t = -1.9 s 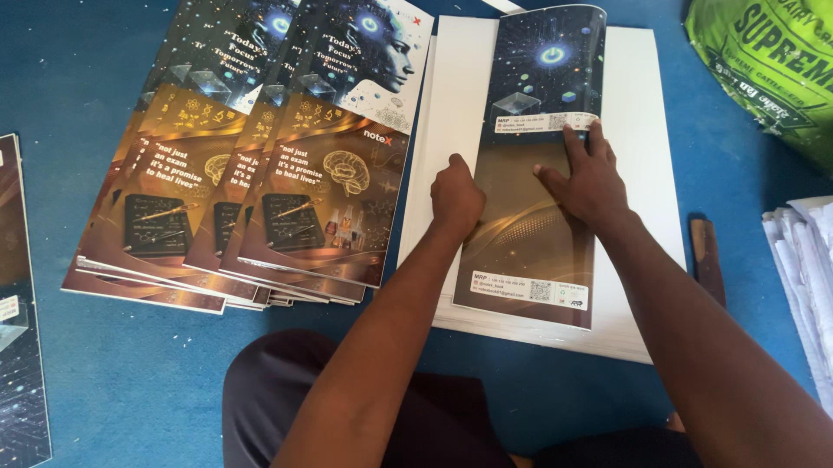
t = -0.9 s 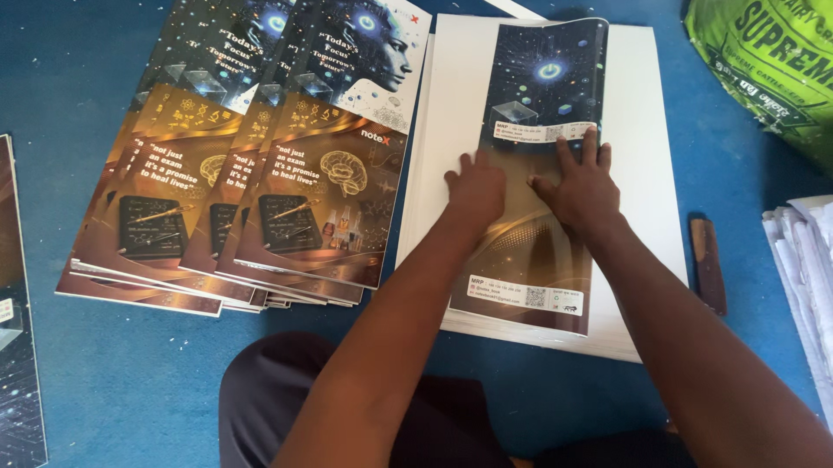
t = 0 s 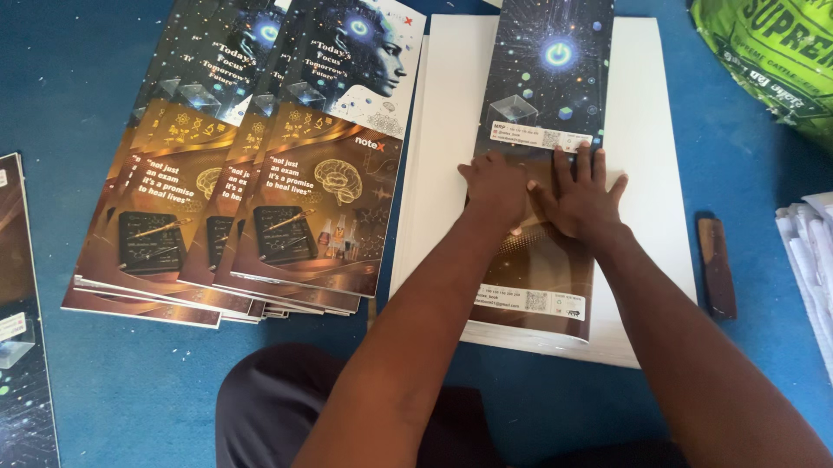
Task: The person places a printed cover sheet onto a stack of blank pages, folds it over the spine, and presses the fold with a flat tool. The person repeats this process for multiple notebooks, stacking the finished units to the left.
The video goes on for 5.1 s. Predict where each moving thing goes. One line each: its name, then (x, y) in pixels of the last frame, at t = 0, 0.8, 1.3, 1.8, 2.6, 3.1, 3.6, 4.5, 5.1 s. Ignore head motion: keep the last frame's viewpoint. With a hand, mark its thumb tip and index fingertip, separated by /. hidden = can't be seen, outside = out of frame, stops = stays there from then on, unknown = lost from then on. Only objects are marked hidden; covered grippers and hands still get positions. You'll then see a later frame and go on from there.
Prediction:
flat brown wooden creasing tool: (716, 266) (716, 266) (726, 269) (651, 183) (609, 161) (612, 97) (621, 47) (610, 51) (609, 147)
left hand: (517, 223)/(518, 172) (518, 223)/(519, 168) (520, 229)/(522, 165) (521, 224)/(524, 164) (521, 228)/(520, 162) (524, 226)/(523, 160) (523, 228)/(525, 158) stops
right hand: (531, 187)/(559, 148) (699, 219)/(719, 202) (710, 276)/(735, 272) (657, 193)/(646, 157) (622, 181)/(612, 146) (623, 123)/(622, 89) (630, 79)/(632, 45) (625, 78)/(621, 46) (626, 162)/(611, 133)

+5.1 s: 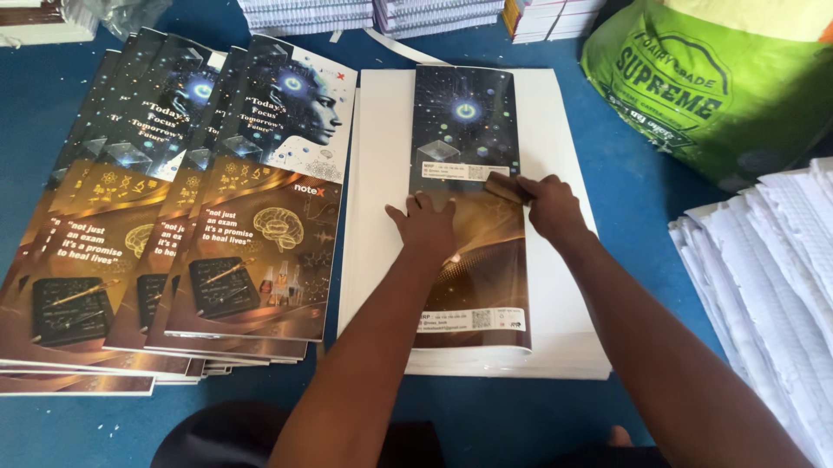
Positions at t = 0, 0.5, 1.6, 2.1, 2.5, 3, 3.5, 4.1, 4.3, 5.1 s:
printed notebook cover sheet: (467, 194) (467, 193) (467, 194) (466, 194) (471, 194) (472, 193) (461, 190) (404, 138) (357, 158) (270, 167)
printed notebook cover sheet: (384, 227) (384, 227) (384, 227) (384, 227) (384, 227) (384, 227) (384, 227) (384, 227) (384, 227) (473, 195)
flat brown wooden creasing tool: (514, 191) (515, 245) (527, 346) (611, 265) (636, 253) (629, 261) stops
left hand: (456, 250)/(450, 198) (456, 251)/(450, 198) (457, 261)/(450, 200) (454, 257)/(446, 204) (442, 258)/(438, 232) (471, 286)/(445, 262) (526, 242)/(484, 205) (394, 193)/(387, 185) (324, 173)/(324, 156) (230, 239)/(220, 207)
right hand: (535, 200)/(519, 177) (538, 251)/(518, 230) (547, 341)/(526, 325) (616, 281)/(621, 247) (636, 254)/(649, 243) (521, 289)/(530, 270) (510, 304)/(501, 256) (561, 282)/(585, 260) (581, 281)/(613, 261) (585, 290)/(618, 268)

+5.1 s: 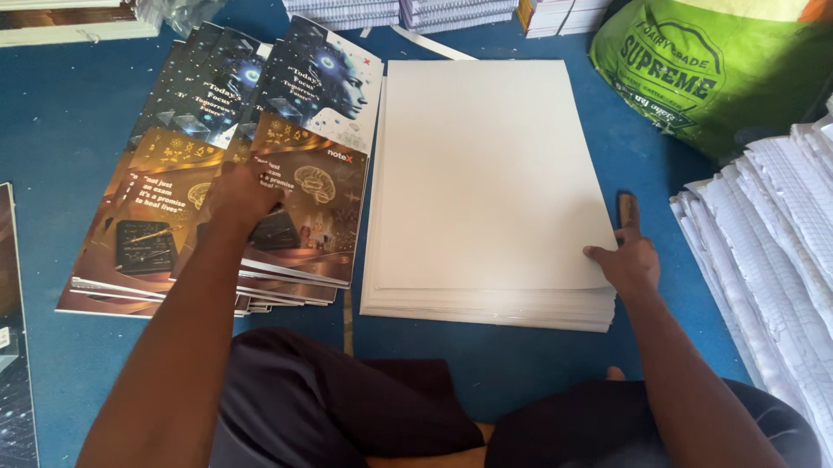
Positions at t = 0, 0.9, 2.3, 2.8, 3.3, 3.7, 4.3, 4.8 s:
printed notebook cover sheet: (485, 169) (497, 161) (503, 166) (490, 142) (478, 139) (476, 141) (472, 150) (469, 153)
left hand: (276, 196)/(268, 169) (385, 206)/(378, 195) (428, 220)/(429, 206) (439, 215)/(439, 207) (448, 199)/(436, 210) (447, 200)/(432, 208) (439, 199)/(421, 192) (428, 201)/(420, 193)
right hand: (586, 252)/(618, 235) (613, 230)/(612, 225) (482, 260)/(497, 213) (461, 270)/(472, 235) (481, 216)/(482, 200) (503, 156)/(523, 127) (489, 172)/(520, 136) (485, 177)/(516, 140)

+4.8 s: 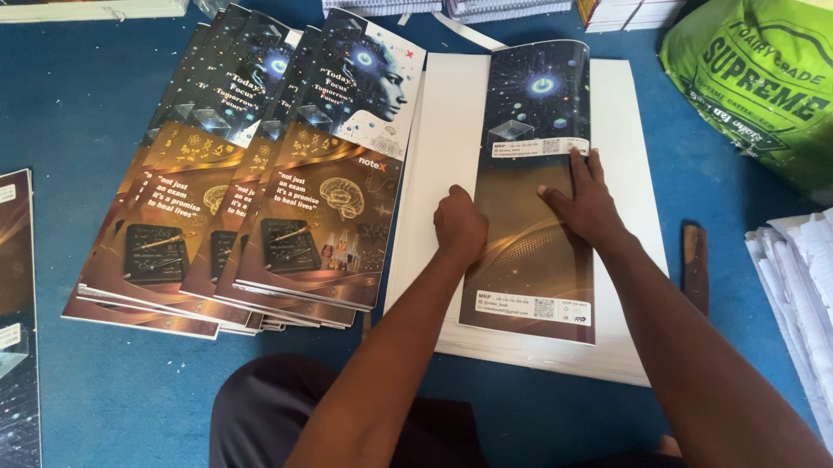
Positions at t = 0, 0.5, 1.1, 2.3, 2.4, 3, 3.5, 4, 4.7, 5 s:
flat brown wooden creasing tool: (695, 269) (695, 269) (695, 269) (695, 269) (695, 269) (695, 266) (650, 190) (586, 207) (601, 128) (603, 97)
left hand: (472, 215)/(463, 206) (470, 216)/(464, 206) (488, 217)/(487, 206) (498, 225)/(505, 189) (497, 225)/(506, 188) (497, 232)/(506, 183) (497, 231)/(507, 184) (496, 226)/(505, 184) (499, 228)/(509, 180) (501, 225)/(511, 176)
right hand: (541, 193)/(579, 150) (537, 198)/(574, 151) (533, 198)/(568, 157) (608, 201)/(613, 183) (644, 215)/(656, 196) (686, 272)/(708, 270) (657, 209)/(652, 187) (599, 228)/(583, 200) (607, 155)/(606, 122) (610, 126)/(610, 94)

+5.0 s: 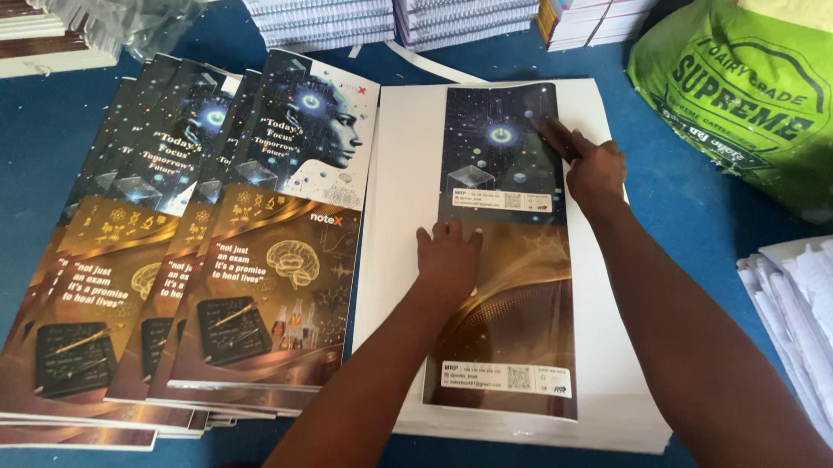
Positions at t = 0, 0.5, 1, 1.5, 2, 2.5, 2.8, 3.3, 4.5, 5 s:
flat brown wooden creasing tool: (565, 143) (556, 105) (552, 113) (562, 177) (574, 253) (591, 335) (595, 366) (604, 438) (717, 337) (749, 392)
left hand: (470, 284)/(476, 230) (465, 275)/(473, 229) (464, 279)/(471, 231) (474, 270)/(477, 225) (473, 254)/(471, 222) (470, 253)/(469, 224) (471, 251)/(470, 225) (475, 284)/(473, 223) (478, 289)/(477, 225) (478, 290)/(477, 225)
right hand: (577, 164)/(574, 131) (568, 119)/(567, 98) (563, 133)/(561, 107) (577, 192)/(566, 159) (585, 254)/(570, 222) (605, 320)/(579, 284) (603, 351)/(583, 316) (612, 402)/(578, 375) (689, 323)/(706, 296) (598, 336)/(608, 307)

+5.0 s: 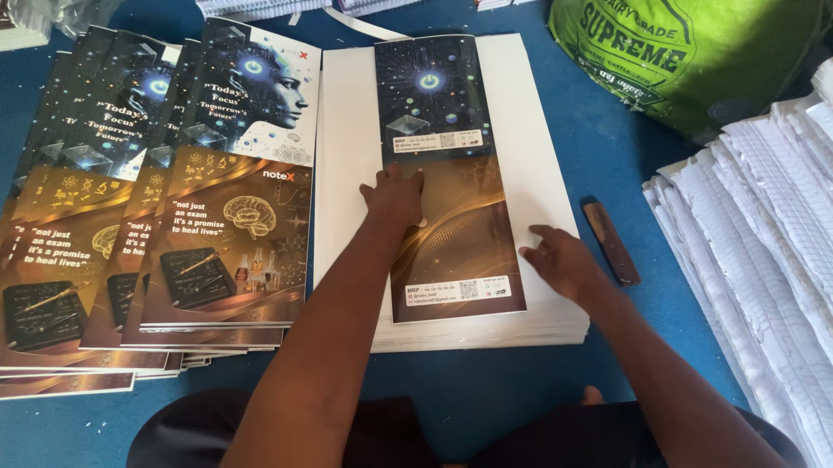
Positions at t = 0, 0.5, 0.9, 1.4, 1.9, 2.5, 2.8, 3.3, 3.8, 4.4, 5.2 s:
printed notebook cover sheet: (442, 162) (444, 163) (447, 160) (417, 165) (347, 148) (240, 158) (231, 163) (239, 167) stops
printed notebook cover sheet: (528, 169) (528, 169) (528, 169) (528, 169) (528, 169) (528, 169) (528, 169) (438, 177) (441, 173) (456, 190) (440, 191)
left hand: (423, 228)/(419, 170) (422, 223)/(416, 177) (497, 204)/(467, 198) (478, 207)/(467, 203) (324, 162)/(320, 121) (165, 198)/(179, 179) (187, 231)/(174, 212) (257, 223)/(249, 207) (328, 245)/(317, 229) (355, 264)/(344, 230) (364, 264)/(354, 231)
right hand: (524, 252)/(533, 229) (503, 257)/(508, 242) (504, 249)/(499, 233) (506, 254)/(494, 236) (539, 255)/(552, 231) (560, 251)/(587, 237) (556, 253)/(584, 240) (559, 247)/(590, 228) (576, 233)/(571, 218) (584, 226)/(589, 215) (482, 230)/(471, 216)

